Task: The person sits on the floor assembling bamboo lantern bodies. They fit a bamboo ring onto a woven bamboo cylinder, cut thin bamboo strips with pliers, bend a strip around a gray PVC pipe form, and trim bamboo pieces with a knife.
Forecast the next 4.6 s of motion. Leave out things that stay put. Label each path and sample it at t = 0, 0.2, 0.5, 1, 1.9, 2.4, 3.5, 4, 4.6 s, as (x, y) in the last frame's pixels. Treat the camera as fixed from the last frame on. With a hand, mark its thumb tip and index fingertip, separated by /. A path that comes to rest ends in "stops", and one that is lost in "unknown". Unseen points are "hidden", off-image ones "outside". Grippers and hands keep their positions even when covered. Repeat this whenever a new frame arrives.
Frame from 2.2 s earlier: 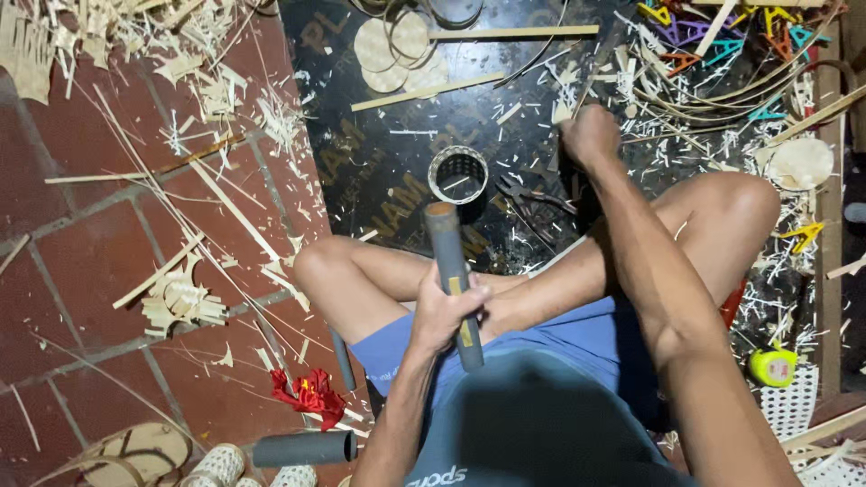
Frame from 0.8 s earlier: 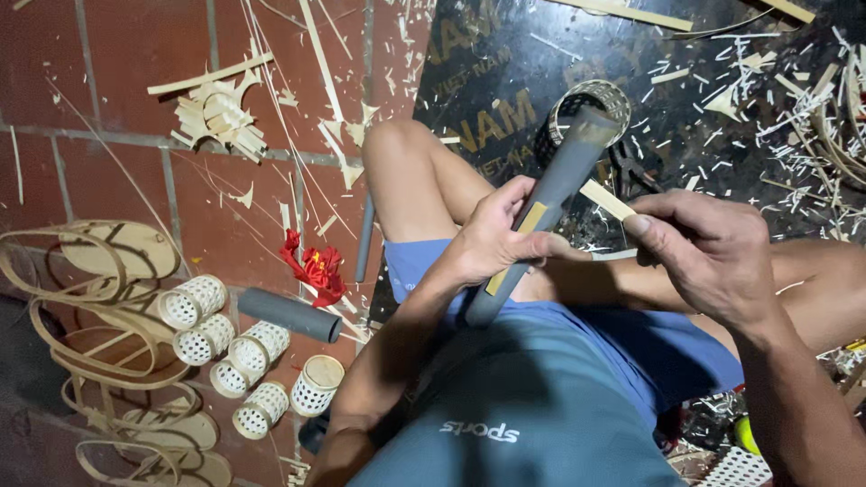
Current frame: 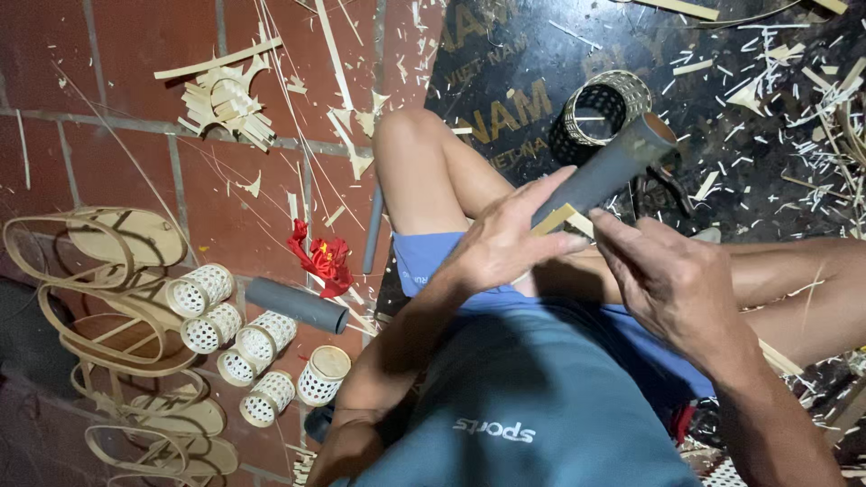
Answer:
gray PVC pipe: (568, 203) (558, 203) (546, 203) (537, 271) (556, 168) (551, 335) (623, 308) (593, 351) (512, 193)
thin bamboo strip: (585, 225) (579, 229) (611, 273) (606, 207) (617, 224) (619, 341) (641, 306) (628, 256) (612, 195)
left hand: (575, 240)/(569, 171) (573, 222)/(557, 176) (559, 225)/(549, 201) (528, 271)/(536, 248) (559, 194)/(567, 140) (528, 378)/(595, 367) (618, 359)/(664, 293) (536, 356)/(550, 351) (542, 223)/(535, 184)
right hand: (602, 245)/(591, 213) (603, 260)/(600, 228) (661, 327)/(680, 321) (636, 123)/(644, 105) (645, 306)/(651, 270) (659, 322)/(651, 306) (645, 319)/(662, 268) (602, 384)/(616, 359) (552, 254)/(567, 232)

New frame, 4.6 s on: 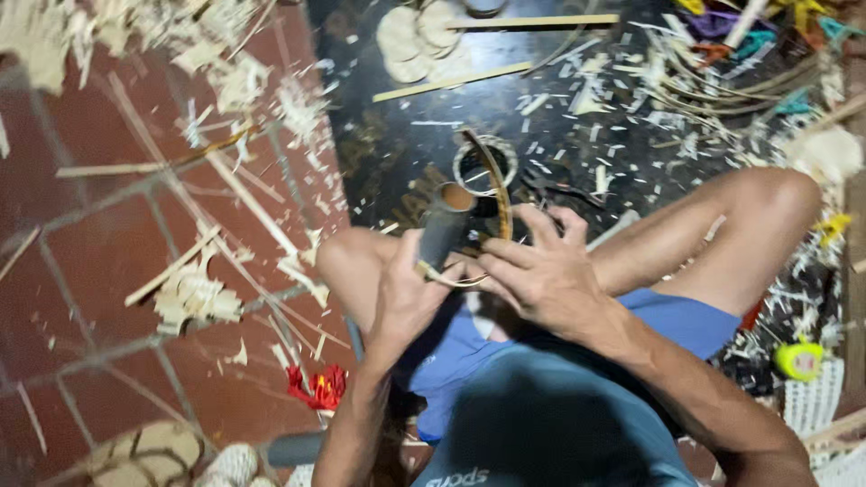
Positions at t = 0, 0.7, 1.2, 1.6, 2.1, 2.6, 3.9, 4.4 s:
gray PVC pipe: (433, 250) (280, 223) (291, 246) stops
thin bamboo strip: (502, 216) (674, 181) (522, 253) (586, 266) (589, 289) (522, 255) (530, 235) (565, 194)
knife with red-brown handle: (752, 314) (752, 314) (752, 314) (755, 317) (761, 322) (572, 285) (580, 318) (615, 316)
left hand: (464, 263)/(443, 236) (296, 216)/(258, 211) (524, 264)/(532, 244) (573, 277)/(583, 253) (598, 295)/(607, 279) (531, 253)/(531, 246) (511, 257)/(520, 239) (575, 236)/(556, 196)
right hand: (484, 284)/(483, 261) (652, 273)/(654, 239) (566, 296)/(576, 290) (740, 236)/(768, 229) (761, 265)/(735, 264) (590, 240)/(532, 244) (568, 275)/(535, 255) (587, 254)/(564, 217)

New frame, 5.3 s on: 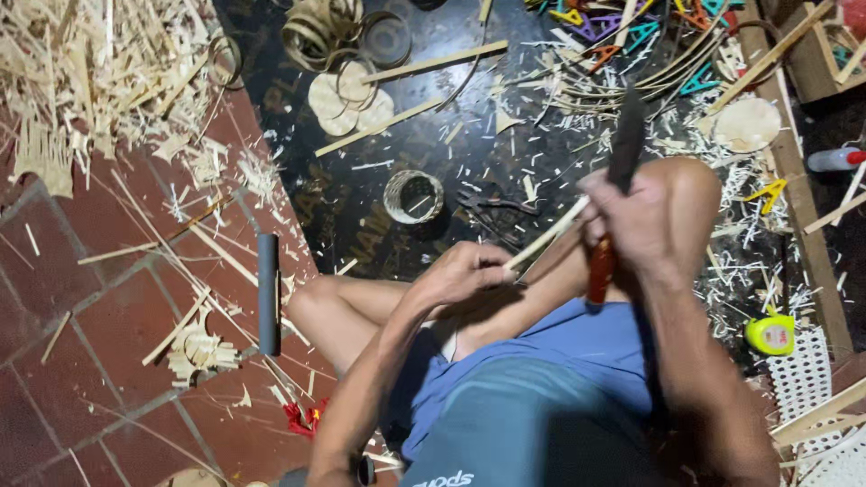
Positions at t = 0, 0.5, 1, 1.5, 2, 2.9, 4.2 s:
thin bamboo strip: (544, 239) (465, 242) (435, 263) (448, 252) (480, 235) (459, 157) (619, 126)
knife with red-brown handle: (613, 203) (513, 294) (516, 303) (535, 300) (535, 304) (546, 314) (708, 231)
left hand: (511, 276)/(516, 272) (463, 247)/(468, 233) (466, 258)/(460, 242) (473, 253)/(466, 240) (460, 246)/(458, 234) (507, 216)/(504, 210) (578, 159)/(586, 156)
right hand: (585, 184)/(584, 191) (521, 255)/(494, 264) (517, 270)/(483, 253) (521, 261)/(496, 245) (510, 265)/(488, 248) (534, 256)/(522, 227) (752, 182)/(703, 170)

